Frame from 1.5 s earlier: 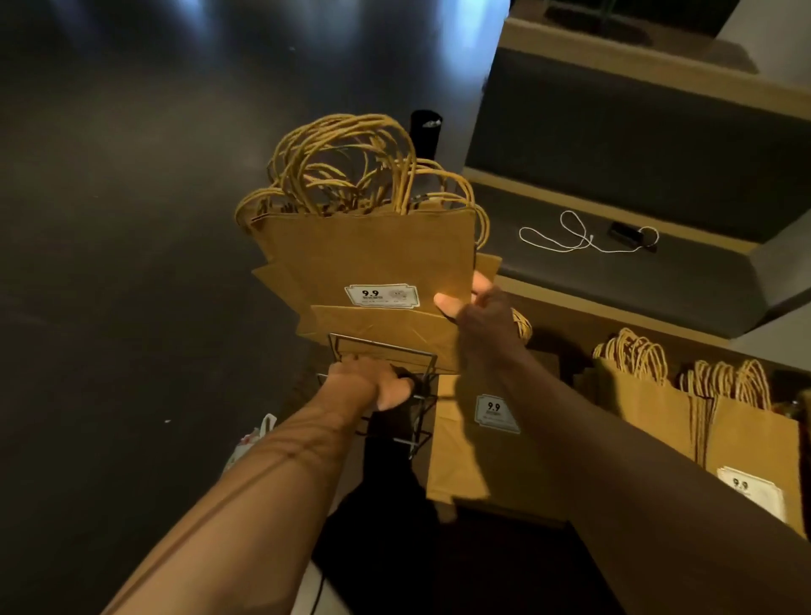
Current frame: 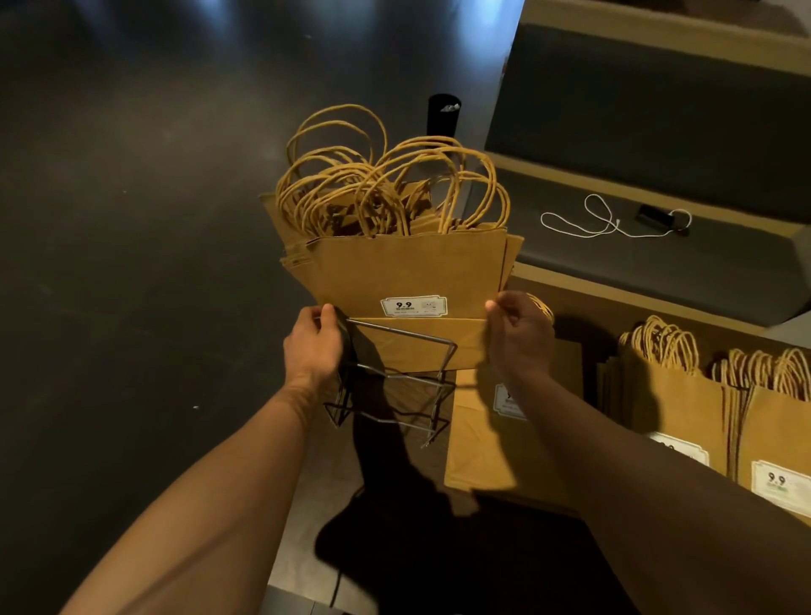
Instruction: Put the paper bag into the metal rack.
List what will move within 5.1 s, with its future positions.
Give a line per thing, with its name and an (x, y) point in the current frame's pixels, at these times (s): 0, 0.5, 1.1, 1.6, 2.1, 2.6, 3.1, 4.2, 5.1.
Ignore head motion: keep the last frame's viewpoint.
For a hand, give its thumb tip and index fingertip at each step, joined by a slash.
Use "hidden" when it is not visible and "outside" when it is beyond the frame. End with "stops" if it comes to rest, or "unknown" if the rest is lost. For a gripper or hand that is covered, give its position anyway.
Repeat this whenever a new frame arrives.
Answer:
bunch of wide brown paper bags: (408, 294) (414, 299) (418, 299) (406, 303) (353, 285) stops
bunch of wide brown paper bags: (507, 418) (507, 418) (507, 418) (507, 418) (507, 418) (514, 409) (513, 413) (577, 363) (586, 247)
left hand: (325, 303)/(328, 310) (340, 334)/(343, 328) (376, 364)/(369, 356) (382, 357)/(372, 359) (506, 384)/(511, 385) (506, 411)/(478, 404) (495, 405)/(490, 418) (562, 366)/(534, 357) (451, 255)/(474, 265)
right hand: (494, 301)/(490, 297) (503, 315)/(498, 312) (497, 311)/(496, 307) (483, 325)/(480, 321) (550, 381)/(547, 370) (573, 417)/(574, 416) (567, 415)/(573, 415) (635, 385)/(629, 370) (647, 296)/(651, 267)

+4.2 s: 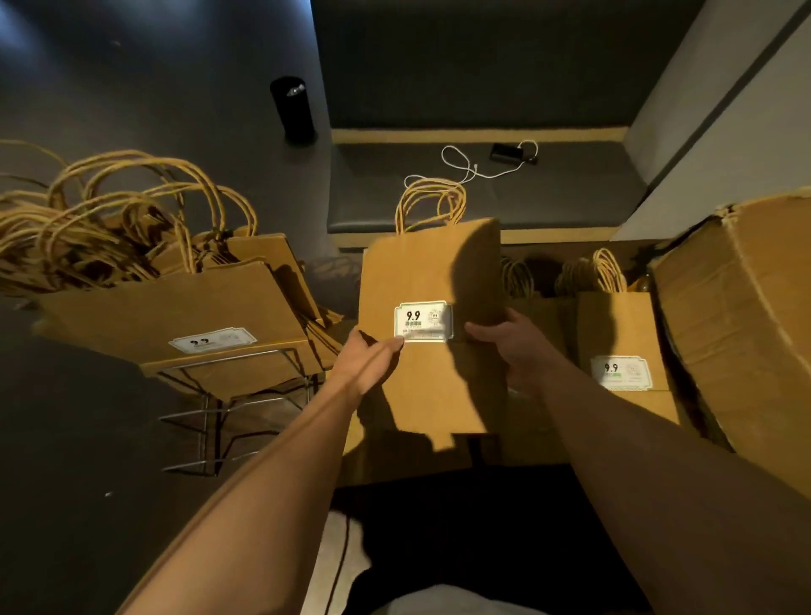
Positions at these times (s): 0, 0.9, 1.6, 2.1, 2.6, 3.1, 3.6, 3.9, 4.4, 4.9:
bunch of wide brown paper bags: (427, 323) (358, 219) (270, 241) (239, 242) (201, 237) (184, 289) (202, 321) (223, 319) (226, 324) (235, 335)
left hand: (399, 336)/(380, 333) (199, 272)/(231, 274) (271, 375)/(271, 366) (266, 384)/(253, 366) (261, 384)/(244, 362) (266, 381)/(260, 380) (263, 385)/(257, 402) (126, 371)/(123, 373) (93, 357)/(106, 363) (197, 382)/(196, 413)
right hand: (462, 332)/(460, 318) (416, 252)/(410, 223) (329, 277)/(319, 252) (287, 262)/(303, 238) (271, 258)/(274, 231) (253, 293)/(259, 279) (268, 325)/(279, 314) (285, 330)/(286, 333) (285, 333)/(291, 331) (338, 340)/(330, 338)

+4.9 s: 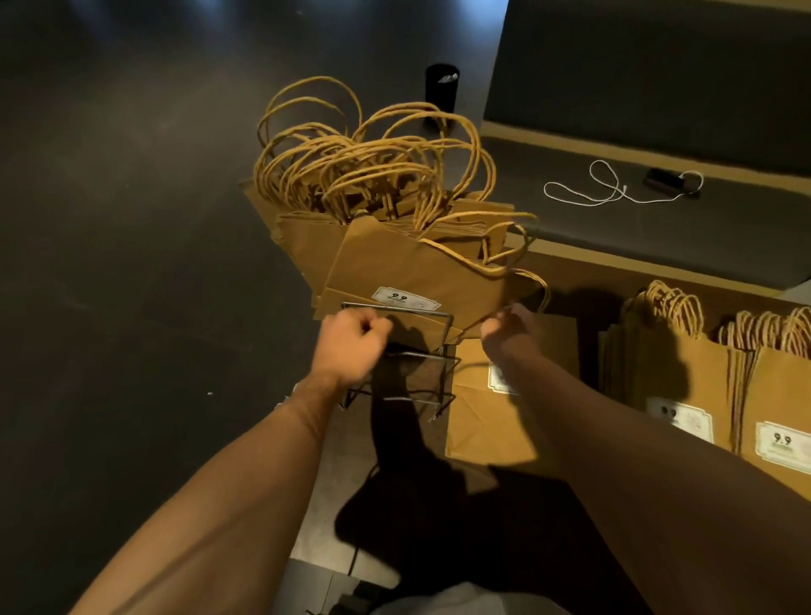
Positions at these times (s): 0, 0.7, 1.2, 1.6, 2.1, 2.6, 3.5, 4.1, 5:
bunch of wide brown paper bags: (501, 393) (501, 393) (506, 390) (527, 380) (597, 332) (667, 265) (482, 210) (404, 224) (374, 282)
left hand: (384, 320)/(374, 347) (516, 380)/(499, 371) (501, 376)/(476, 377) (504, 371)/(493, 375) (549, 317)/(534, 301) (553, 275)/(574, 271) (394, 336)/(396, 351) (405, 338)/(399, 334) (414, 337)/(392, 353)
right hand: (495, 321)/(491, 317) (581, 366)/(581, 373) (562, 386)/(572, 389) (574, 351)/(582, 363) (654, 363)/(650, 338) (712, 323)/(713, 297) (556, 251)/(559, 228) (466, 250)/(469, 228) (419, 283)/(435, 255)

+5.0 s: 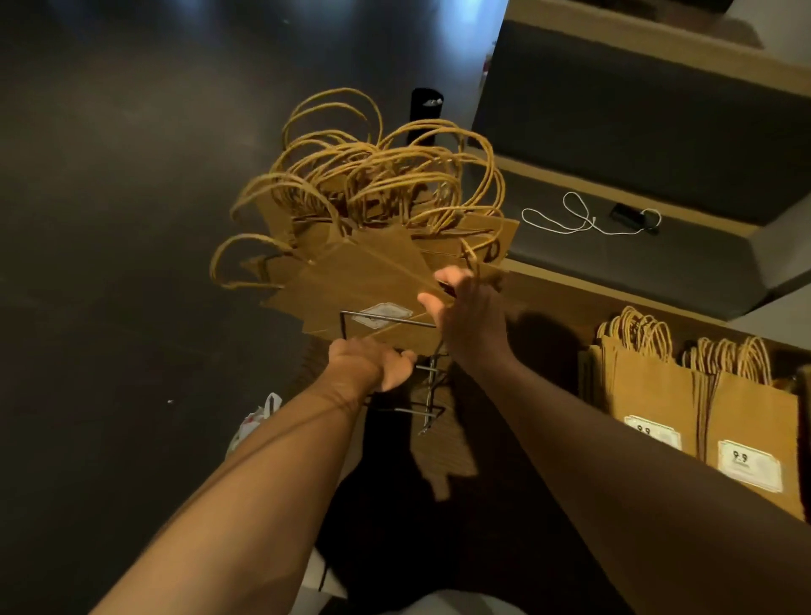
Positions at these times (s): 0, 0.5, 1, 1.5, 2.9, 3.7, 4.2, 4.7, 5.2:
bunch of narrow brown paper bags: (651, 416) (651, 416) (651, 416) (651, 416) (628, 427) (658, 407) (684, 358) (600, 345) (484, 306)
left hand: (411, 349)/(385, 364) (406, 349)/(383, 340) (408, 348)/(384, 342) (441, 348)/(431, 341) (598, 417)/(583, 417) (629, 385)/(621, 391) (649, 357)/(643, 347) (557, 345)/(558, 339) (432, 315)/(431, 314)
right hand: (423, 295)/(438, 268) (454, 303)/(464, 283) (480, 317)/(481, 294) (470, 346)/(487, 291) (660, 429)/(658, 426) (678, 408)/(680, 387) (697, 374)/(692, 353) (626, 355)/(614, 340) (502, 314)/(507, 317)

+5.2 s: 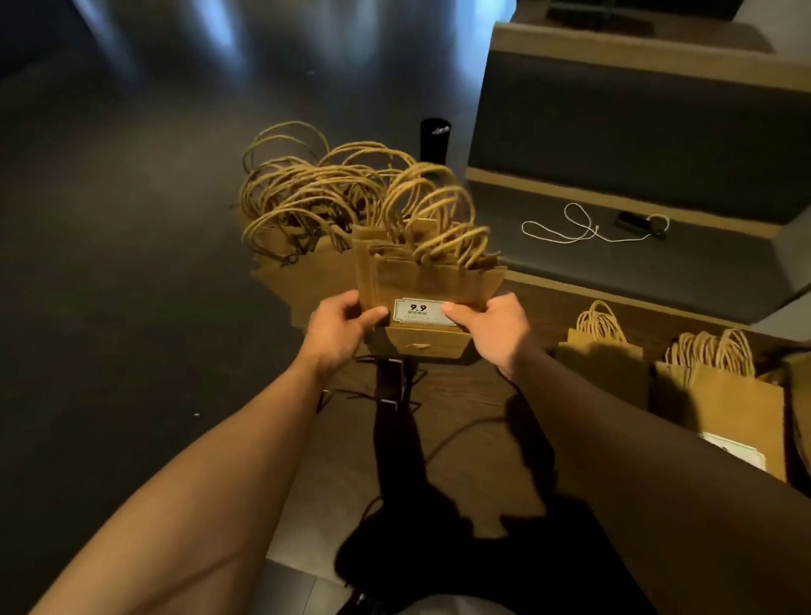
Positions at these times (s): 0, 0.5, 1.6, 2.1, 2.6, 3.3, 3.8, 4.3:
bunch of narrow brown paper bags: (428, 298) (362, 313) (343, 318) (342, 331) (339, 338) (346, 347) stops
bunch of narrow brown paper bags: (606, 387) (606, 387) (606, 387) (606, 387) (606, 387) (606, 387) (606, 387) (609, 414)
left hand: (382, 308)/(383, 308) (334, 322)/(330, 320) (314, 315)/(306, 301) (314, 331)/(303, 325) (304, 338)/(302, 331) (397, 384)/(384, 385) (558, 405)/(547, 397) (600, 402)/(576, 410)
right hand: (442, 303)/(451, 307) (389, 323)/(407, 332) (388, 342)/(407, 328) (395, 342)/(404, 340) unknown

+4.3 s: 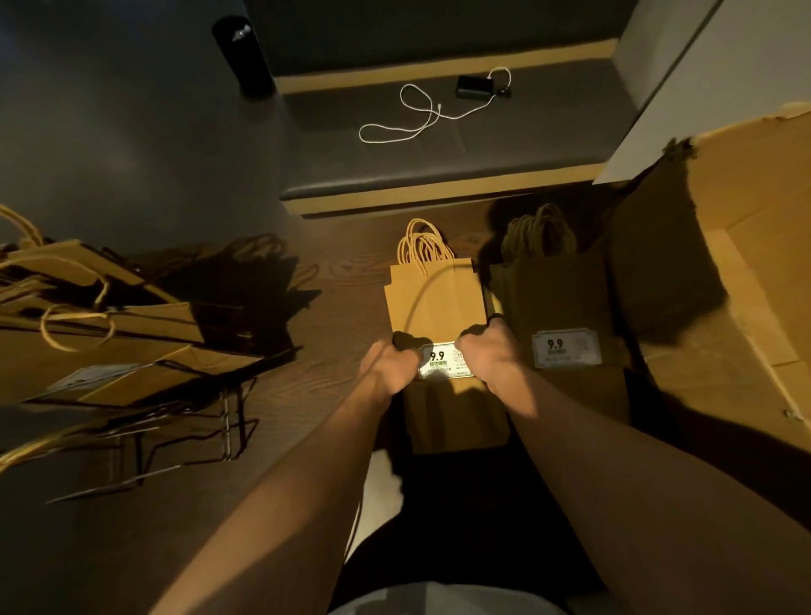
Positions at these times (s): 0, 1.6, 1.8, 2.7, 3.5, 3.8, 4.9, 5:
bunch of narrow brown paper bags: (445, 354) (359, 298) (336, 292) (167, 343) (56, 369) (51, 383) (106, 389) (107, 399)
left hand: (427, 350)/(418, 358) (304, 303)/(306, 292) (284, 327)/(291, 317) (165, 450)/(167, 460) outside (18, 424)/(6, 426) (33, 421)/(27, 430) (20, 429)/(18, 425)
right hand: (464, 342)/(479, 331) (374, 310)/(361, 285) (340, 309)/(338, 278) (162, 360)/(201, 320) (110, 375)/(96, 376) (63, 406)/(97, 364) unknown

